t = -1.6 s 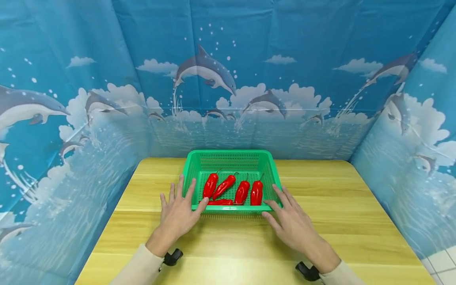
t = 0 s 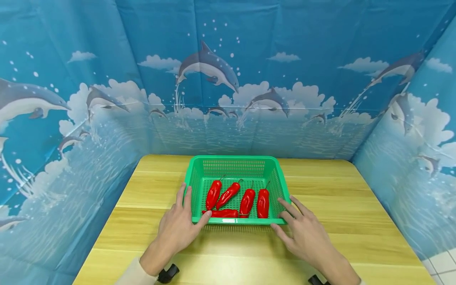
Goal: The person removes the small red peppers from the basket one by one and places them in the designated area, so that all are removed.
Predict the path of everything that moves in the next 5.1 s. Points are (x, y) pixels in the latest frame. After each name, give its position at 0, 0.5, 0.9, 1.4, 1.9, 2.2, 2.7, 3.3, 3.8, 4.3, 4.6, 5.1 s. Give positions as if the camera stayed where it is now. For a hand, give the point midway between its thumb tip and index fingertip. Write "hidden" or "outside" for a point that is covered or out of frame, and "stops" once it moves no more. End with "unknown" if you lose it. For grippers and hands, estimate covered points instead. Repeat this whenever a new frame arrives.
right hand: (282, 223) (282, 227) (282, 227) (281, 221) (267, 194) (254, 190) (245, 192) (237, 188) (226, 188) (221, 190) stops

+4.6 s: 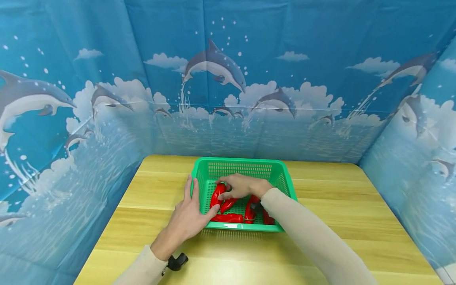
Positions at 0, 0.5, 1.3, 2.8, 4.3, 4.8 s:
small red pepper: (218, 195) (217, 195) (220, 195) (239, 184) (274, 178) (286, 176)
right hand: (224, 192) (222, 192) (221, 189) (235, 176) (269, 169) (281, 167)

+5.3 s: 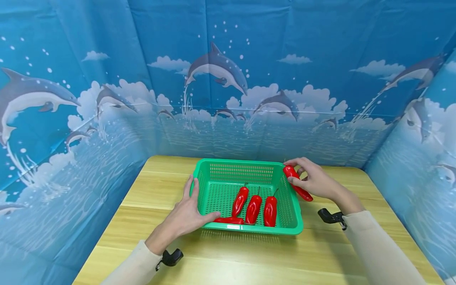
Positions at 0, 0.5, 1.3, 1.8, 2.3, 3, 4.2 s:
small red pepper: (297, 182) (306, 187) (308, 193) (309, 196) (310, 201) (310, 205) (308, 206)
right hand: (293, 172) (302, 177) (304, 181) (305, 185) (306, 189) (306, 194) (305, 194)

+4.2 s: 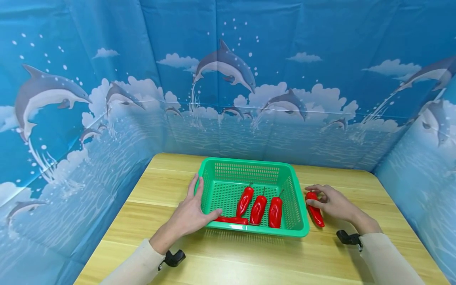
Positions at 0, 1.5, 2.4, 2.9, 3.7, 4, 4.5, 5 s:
right hand: (312, 196) (321, 188) (314, 183) (310, 182) (305, 182) (301, 181) (294, 179) (284, 178)

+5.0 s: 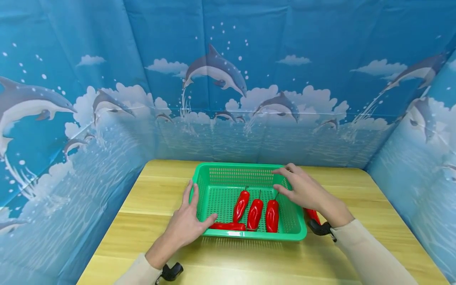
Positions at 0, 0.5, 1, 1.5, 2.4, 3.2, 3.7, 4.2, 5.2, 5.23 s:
right hand: (280, 181) (272, 181) (264, 181) (260, 184) (251, 192) (246, 201) (243, 202) (242, 202) (242, 197) (242, 197)

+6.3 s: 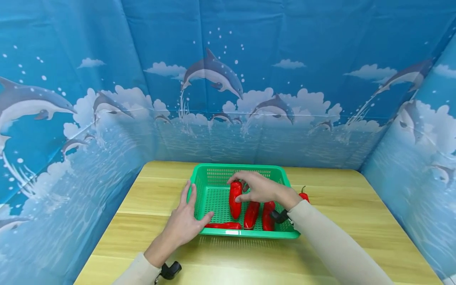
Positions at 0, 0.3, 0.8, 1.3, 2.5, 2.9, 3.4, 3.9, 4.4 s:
small red pepper: (236, 199) (238, 199) (240, 199) (242, 201) (245, 196) (247, 195) (250, 195) (251, 195) (258, 192)
right hand: (238, 193) (239, 194) (242, 192) (244, 193) (248, 190) (249, 188) (253, 188) (254, 187) (260, 184)

